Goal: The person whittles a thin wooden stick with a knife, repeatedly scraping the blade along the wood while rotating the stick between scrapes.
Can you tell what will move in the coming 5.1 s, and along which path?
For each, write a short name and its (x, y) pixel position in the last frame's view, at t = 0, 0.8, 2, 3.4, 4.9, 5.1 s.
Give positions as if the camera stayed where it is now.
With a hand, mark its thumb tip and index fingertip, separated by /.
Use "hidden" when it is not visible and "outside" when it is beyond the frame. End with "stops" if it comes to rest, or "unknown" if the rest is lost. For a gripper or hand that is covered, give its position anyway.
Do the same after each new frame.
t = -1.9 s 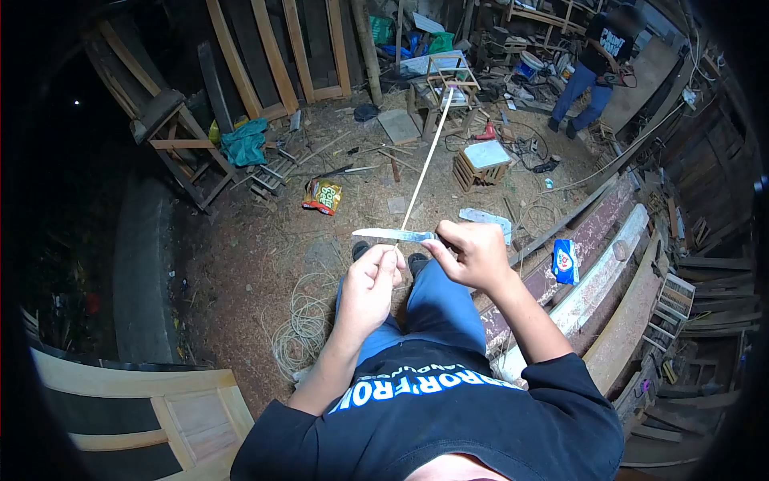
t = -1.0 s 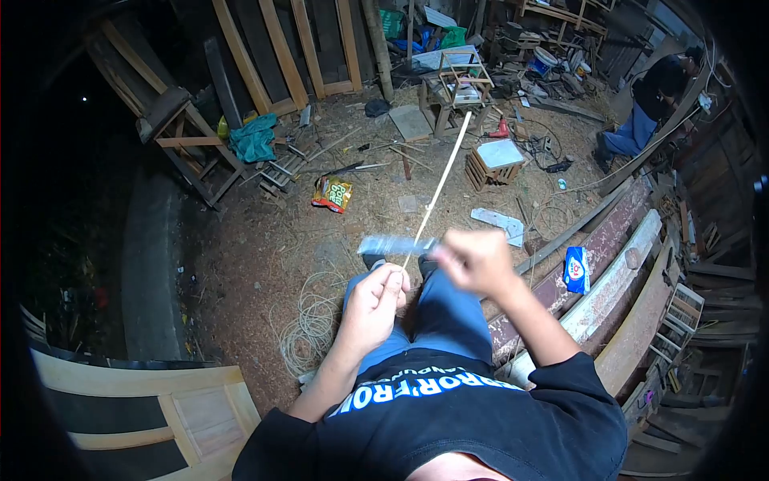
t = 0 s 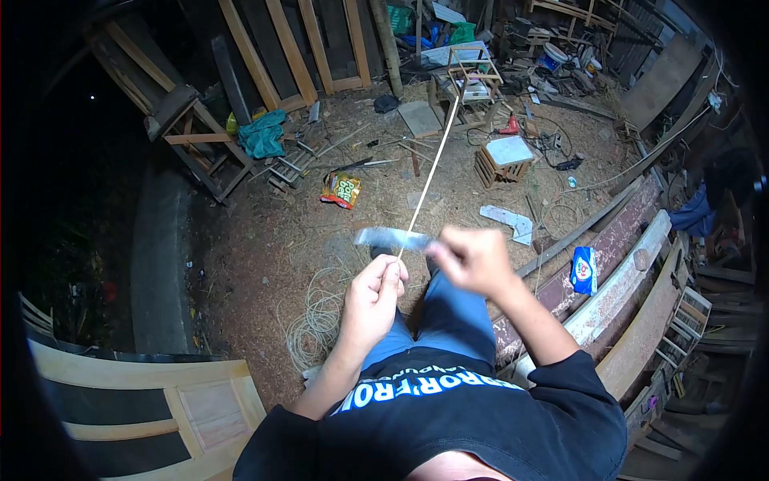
thin wooden stick: (430, 179) (429, 184) (415, 212) (429, 189) (424, 197) (422, 204)
knife with dark handle: (419, 242) (432, 229) (451, 169) (413, 254) (421, 239) (430, 223)
left hand: (397, 268)/(405, 278) (398, 269)/(404, 280) (383, 290)/(388, 301) (395, 260)/(404, 277) (395, 275)/(402, 288) (394, 277)/(401, 291)
right hand: (427, 252)/(450, 254) (440, 235)/(462, 242) (462, 180)/(474, 195) (421, 262)/(447, 259) (430, 248)/(456, 251) (439, 230)/(463, 237)

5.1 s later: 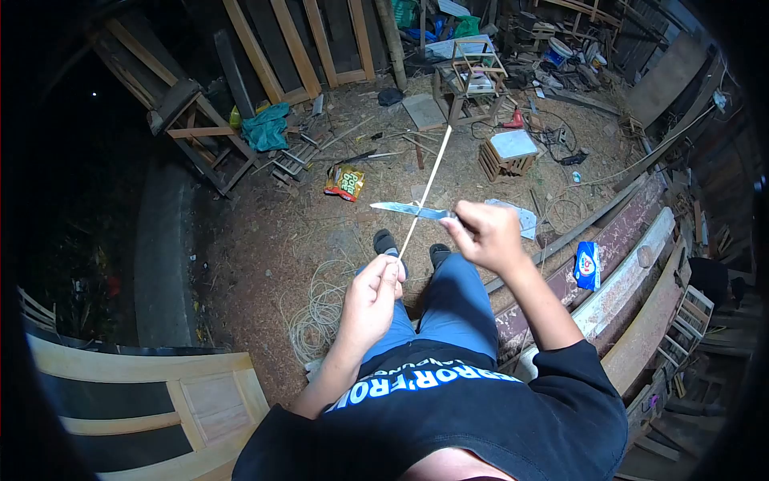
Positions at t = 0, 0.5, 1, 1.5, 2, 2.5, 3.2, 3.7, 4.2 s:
thin wooden stick: (425, 195) (422, 206) (419, 189) (413, 190) (412, 198) (410, 193) (421, 199) (433, 216) (441, 213)
knife with dark handle: (434, 214) (461, 168) (407, 253) (411, 234) (412, 236) (405, 246) (403, 263) (491, 162) (443, 182)
left hand: (397, 268)/(403, 282) (392, 272)/(397, 285) (389, 262)/(401, 274) (388, 265)/(396, 279) (385, 270)/(392, 280) (382, 268)/(389, 276) (388, 274)/(393, 283) (393, 280)/(398, 289) (408, 274)/(413, 280)
right hand: (442, 221)/(466, 228) (469, 182)/(484, 195) (419, 253)/(442, 254) (422, 244)/(446, 246) (423, 243)/(447, 243) (417, 251)/(443, 254) (421, 255)/(443, 258) (492, 180)/(501, 197) (433, 212)/(436, 217)

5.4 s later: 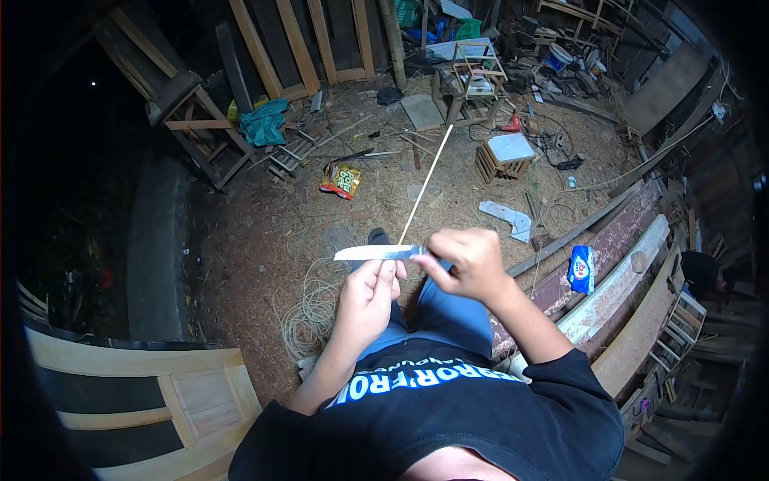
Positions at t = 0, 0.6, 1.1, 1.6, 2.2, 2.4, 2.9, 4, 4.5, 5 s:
thin wooden stick: (422, 194) (409, 186) (413, 196) (416, 214) (423, 214) (410, 209) (411, 214) (402, 200) (409, 211) (408, 218)
knife with dark handle: (405, 251) (413, 237) (424, 215) (442, 193) (402, 263) (421, 226) (430, 211) (396, 255) (406, 244) (429, 203)
left hand: (391, 261)/(401, 277) (386, 256)/(395, 273) (388, 262)/(397, 279) (387, 274)/(393, 290) (391, 276)/(399, 295) (386, 271)/(394, 291) (384, 275)/(390, 293) (378, 265)/(389, 280) (381, 278)/(389, 292) (382, 279)/(388, 295)
right hand: (420, 251)/(444, 251) (421, 246)/(445, 246) (434, 228)/(456, 231) (450, 206)/(470, 213) (418, 261)/(443, 262) (433, 236)/(454, 243) (437, 220)/(455, 225) (405, 264)/(426, 262) (419, 250)/(445, 250) (438, 214)/(453, 217)

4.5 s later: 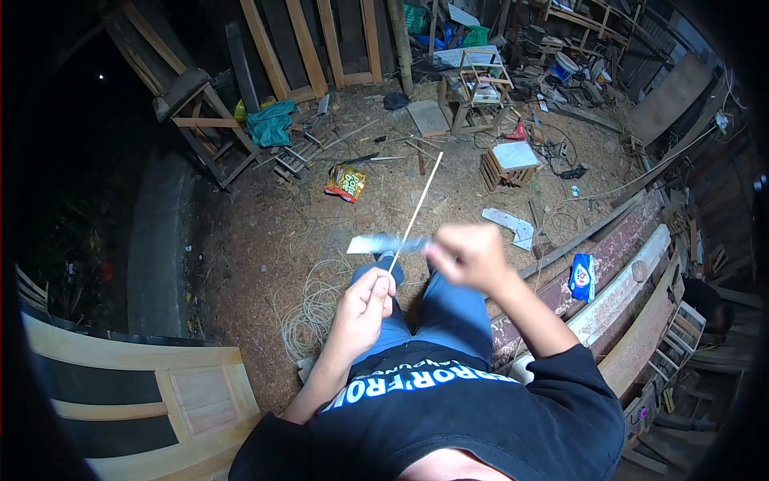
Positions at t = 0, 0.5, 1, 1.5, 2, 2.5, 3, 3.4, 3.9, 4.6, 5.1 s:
thin wooden stick: (416, 213) (414, 219) (411, 207) (412, 207) (408, 213) (404, 215) (409, 210) (416, 209) (413, 216) (392, 221) (338, 244)
knife with dark handle: (412, 245) (435, 206) (421, 234) (423, 221) (436, 198) (437, 211) (413, 246) (402, 258) (404, 248) (417, 198) (432, 201)
left hand: (386, 278)/(394, 292) (388, 279)/(393, 294) (390, 260)/(396, 265) (391, 266)/(394, 268) (384, 271)/(387, 273) (383, 269)/(388, 272) (387, 268)/(395, 278) (389, 269)/(397, 278) (386, 272)/(394, 283) (372, 279)/(380, 290) (339, 261)/(348, 260)
right hand: (425, 251)/(450, 252) (444, 217)/(458, 220) (429, 242)/(444, 246) (431, 230)/(449, 233) (442, 211)/(460, 220) (445, 220)/(456, 227) (422, 253)/(442, 253) (411, 263)/(432, 261) (414, 252)/(438, 251) (425, 206)/(442, 216) (430, 194)/(433, 214)

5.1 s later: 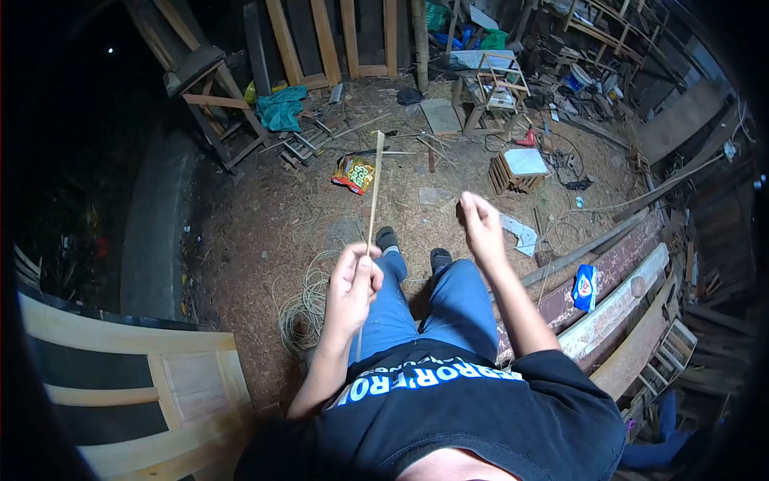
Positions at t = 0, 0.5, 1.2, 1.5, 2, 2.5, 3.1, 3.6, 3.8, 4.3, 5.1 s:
thin wooden stick: (370, 238) (317, 206) (412, 182) (437, 167) (461, 166) (468, 171) (472, 176) (466, 160) (466, 164) (480, 164) (476, 179)
knife with dark handle: (463, 202) (424, 202) (483, 164) (459, 179) (467, 187) (456, 204) (434, 205) (445, 205) (448, 216) (451, 225) (478, 194)
left hand: (369, 256)/(378, 256) (332, 214)/(324, 202) (358, 236)/(359, 235) (384, 242)/(393, 244) (407, 247)/(410, 238) (411, 243)/(412, 242) (417, 243)/(416, 242) (416, 235)/(418, 232) (426, 237)/(431, 241) (436, 237)/(442, 243) (430, 254)/(434, 261)
right hand: (463, 195)/(462, 215) (405, 240)/(423, 243) (476, 189)/(495, 182) (468, 197)/(478, 205) (448, 206)/(451, 208) (441, 219)/(441, 216) (431, 232)/(435, 234) (449, 227)/(461, 232) (455, 230)/(467, 235) (457, 235)/(478, 240) (486, 208)/(502, 220)

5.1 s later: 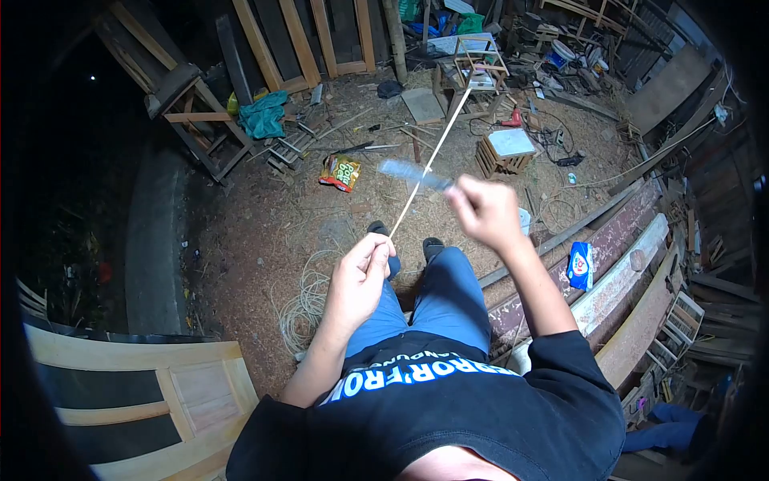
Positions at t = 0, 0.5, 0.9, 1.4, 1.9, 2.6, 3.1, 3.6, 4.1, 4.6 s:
knife with dark handle: (435, 180) (436, 181) (407, 233) (410, 230) (417, 227) (411, 236) (412, 230) stops
right hand: (444, 194)/(464, 204) (445, 192)/(463, 204) (417, 235)/(443, 238) (416, 238)/(443, 239) (426, 226)/(446, 230) (417, 243)/(443, 243) (416, 236)/(445, 240) (417, 239)/(442, 241) (413, 235)/(442, 236) (419, 235)/(448, 238)

